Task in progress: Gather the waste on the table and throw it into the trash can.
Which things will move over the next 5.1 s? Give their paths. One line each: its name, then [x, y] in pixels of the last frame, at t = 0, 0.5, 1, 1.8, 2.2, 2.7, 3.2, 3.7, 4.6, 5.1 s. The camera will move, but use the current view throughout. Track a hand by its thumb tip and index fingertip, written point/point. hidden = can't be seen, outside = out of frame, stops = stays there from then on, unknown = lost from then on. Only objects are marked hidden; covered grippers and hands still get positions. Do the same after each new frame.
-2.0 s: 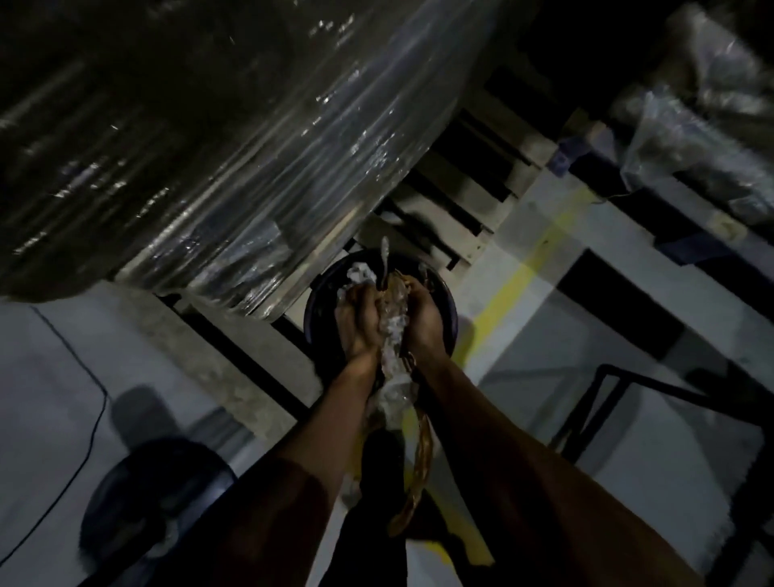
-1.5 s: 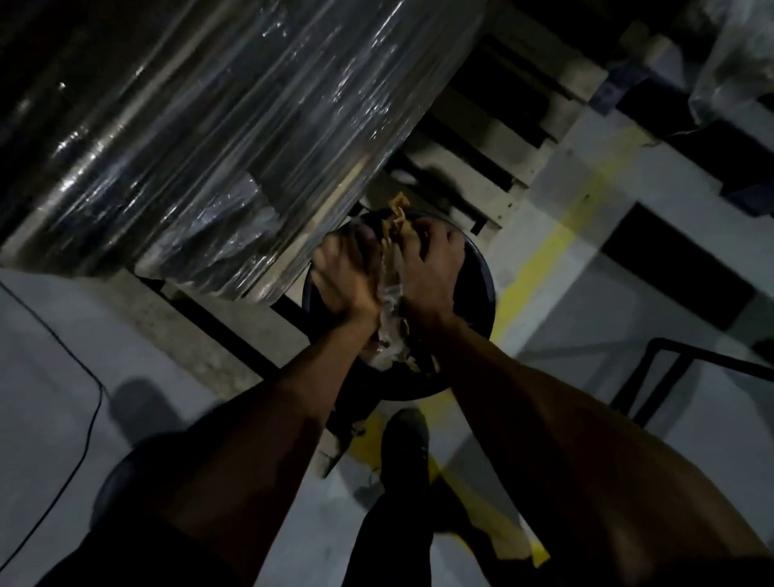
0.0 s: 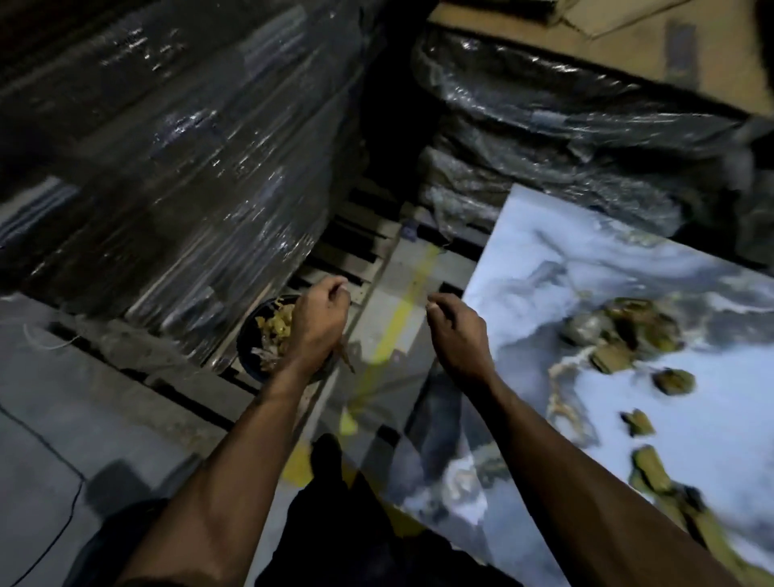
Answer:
pile of brown cardboard scraps: [629, 339] [629, 339] [629, 339] [630, 368] [602, 378] [593, 413] [608, 457] [610, 461] [601, 458] [598, 434]
left hand: [343, 287]/[347, 284] [553, 372]/[552, 368] [599, 361]/[580, 319] [674, 323]/[651, 292] [654, 326]/[626, 313] [627, 375]/[599, 367] [640, 474]/[590, 429] [663, 513]/[578, 445] [659, 456]/[597, 387] [648, 411]/[617, 389]
right hand: [434, 306]/[427, 303] [674, 457]/[660, 436] [760, 571]/outside [751, 416]/outside [705, 310]/[691, 290] [693, 401]/[658, 379] [738, 493]/[707, 449] [719, 454]/[685, 409] [754, 481]/[712, 443] [690, 436]/[658, 404]

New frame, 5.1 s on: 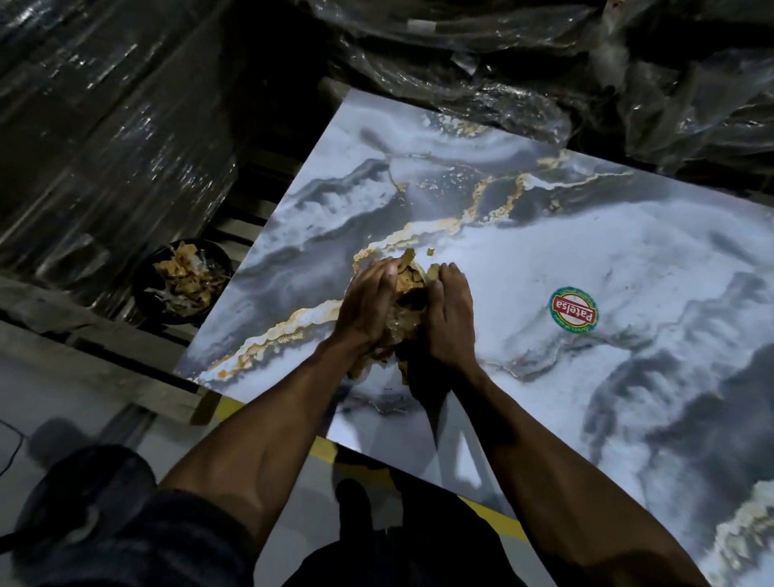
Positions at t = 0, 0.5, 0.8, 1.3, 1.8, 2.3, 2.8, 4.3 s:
pile of brown cardboard scraps: [406, 309] [408, 279] [410, 276] [385, 294] [305, 252] [152, 216] [163, 260] [190, 275]
left hand: [390, 263]/[400, 259] [380, 241]/[402, 239] [391, 254]/[399, 238] [352, 274]/[364, 254] [258, 230]/[266, 209] [86, 194]/[92, 178] [115, 240]/[120, 232] [143, 265]/[151, 265]
right hand: [435, 282]/[435, 268] [432, 258]/[425, 247] [417, 249]/[405, 249] [391, 278]/[363, 271] [297, 221]/[261, 216] [115, 182]/[88, 182] [136, 228]/[130, 237] [183, 236]/[183, 244]

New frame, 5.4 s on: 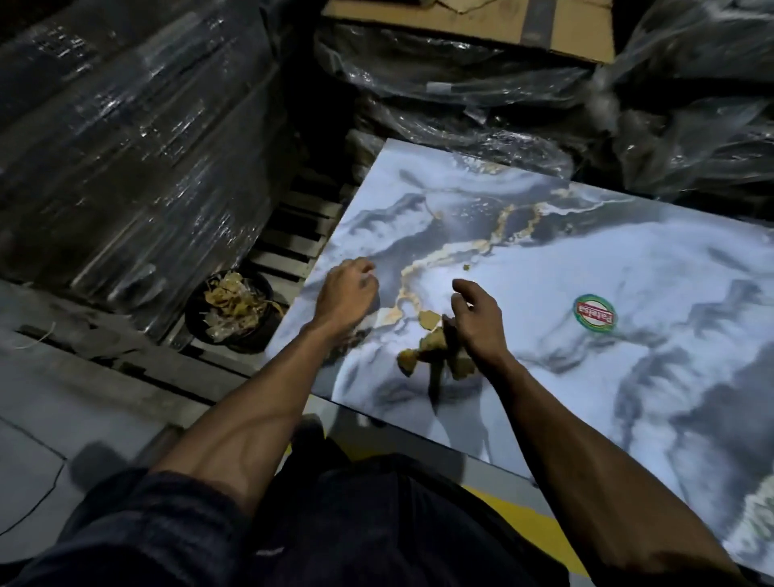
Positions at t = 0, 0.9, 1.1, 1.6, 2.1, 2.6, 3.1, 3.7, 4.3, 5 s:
small handful of cardboard scraps: [423, 345] [410, 339] [388, 319] [352, 322] [356, 358] [364, 327] hidden hidden hidden [295, 313]
small handful of cardboard scraps: [460, 363] [448, 359] [440, 358] [425, 358] [385, 369] [422, 357] [516, 317] hidden hidden [378, 268]
left hand: [372, 279]/[372, 272] [406, 351]/[417, 329] [390, 321]/[398, 311] [379, 300]/[361, 310] [371, 361]/[359, 353] [380, 319]/[377, 322] [416, 331]/[407, 332] [409, 357]/[391, 353] [389, 352]/[387, 352] [296, 283]/[301, 291]
right hand: [457, 297]/[454, 283] [456, 362]/[472, 352] [443, 355]/[448, 354] [441, 375]/[434, 366] [401, 385]/[392, 374] [430, 358]/[426, 358] [525, 314]/[510, 299] [485, 268]/[476, 269] [469, 279]/[470, 284] [362, 256]/[361, 260]

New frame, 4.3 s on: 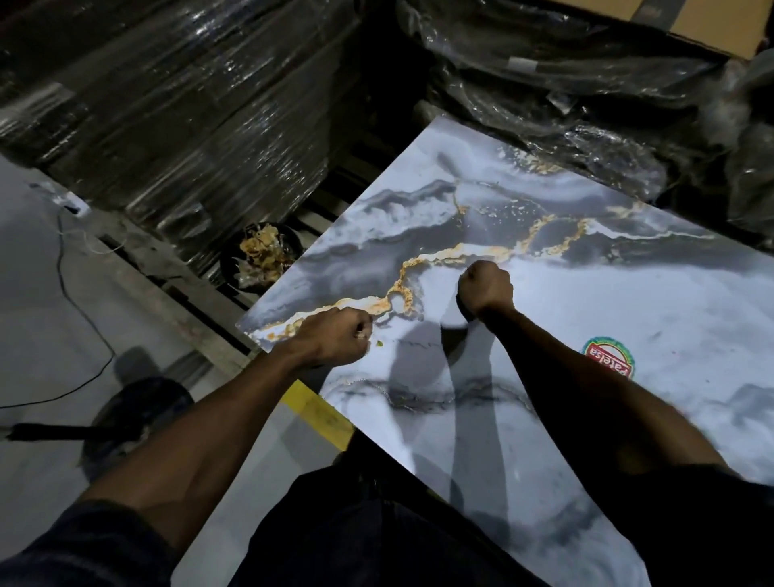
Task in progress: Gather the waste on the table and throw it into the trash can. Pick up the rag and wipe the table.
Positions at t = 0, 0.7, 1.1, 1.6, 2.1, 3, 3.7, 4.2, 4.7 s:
small handful of cardboard scraps: hidden [278, 280] [213, 227] [232, 245] hidden hidden hidden hidden hidden
small handful of cardboard scraps: hidden [370, 254] [242, 204] [258, 231] hidden hidden hidden hidden hidden
left hand: [360, 341]/[359, 340] [288, 249]/[288, 259] [206, 214]/[217, 207] [227, 234]/[231, 230] [218, 214]/[239, 228] [281, 276]/[276, 288] outside outside outside
right hand: [471, 286]/[468, 291] [358, 237]/[354, 240] [241, 193]/[234, 193] [260, 218]/[250, 224] [273, 203]/[264, 217] [318, 334]/[320, 334] outside outside outside

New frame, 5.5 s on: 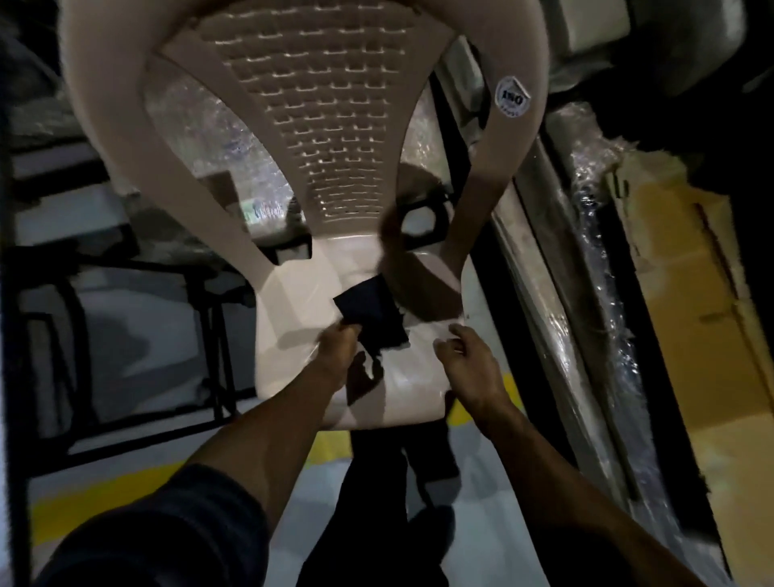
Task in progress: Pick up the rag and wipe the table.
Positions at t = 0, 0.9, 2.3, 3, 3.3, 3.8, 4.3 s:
dark navy rag: [371, 313] [396, 352] outside outside [3, 560] [22, 355] outside
left hand: [357, 329]/[363, 332] [360, 369]/[367, 369] outside outside outside outside outside
right hand: [438, 342]/[449, 327] [474, 317]/[433, 344] outside outside outside outside outside

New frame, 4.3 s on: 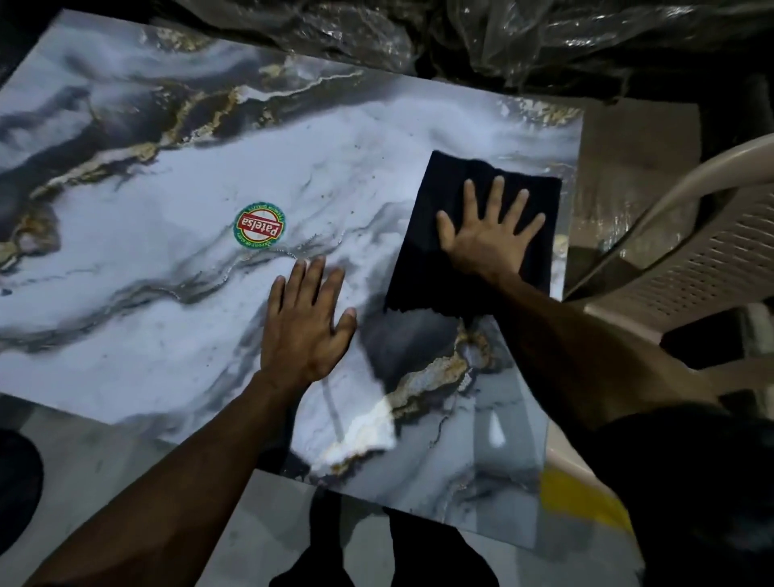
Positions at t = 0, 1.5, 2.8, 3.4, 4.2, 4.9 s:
dark navy rag: [474, 237] [422, 361] [512, 135] [418, 307] [400, 336] [438, 355]
left hand: [346, 311]/[334, 272] [326, 293]/[331, 278] [365, 185]/[350, 163] [336, 173]/[330, 161] [230, 305]/[225, 275] [230, 301]/[230, 274]
right hand: [442, 216]/[472, 186] [394, 330]/[439, 301] [489, 99]/[513, 84] [377, 287]/[384, 251] [358, 307]/[381, 270] [400, 322]/[435, 288]

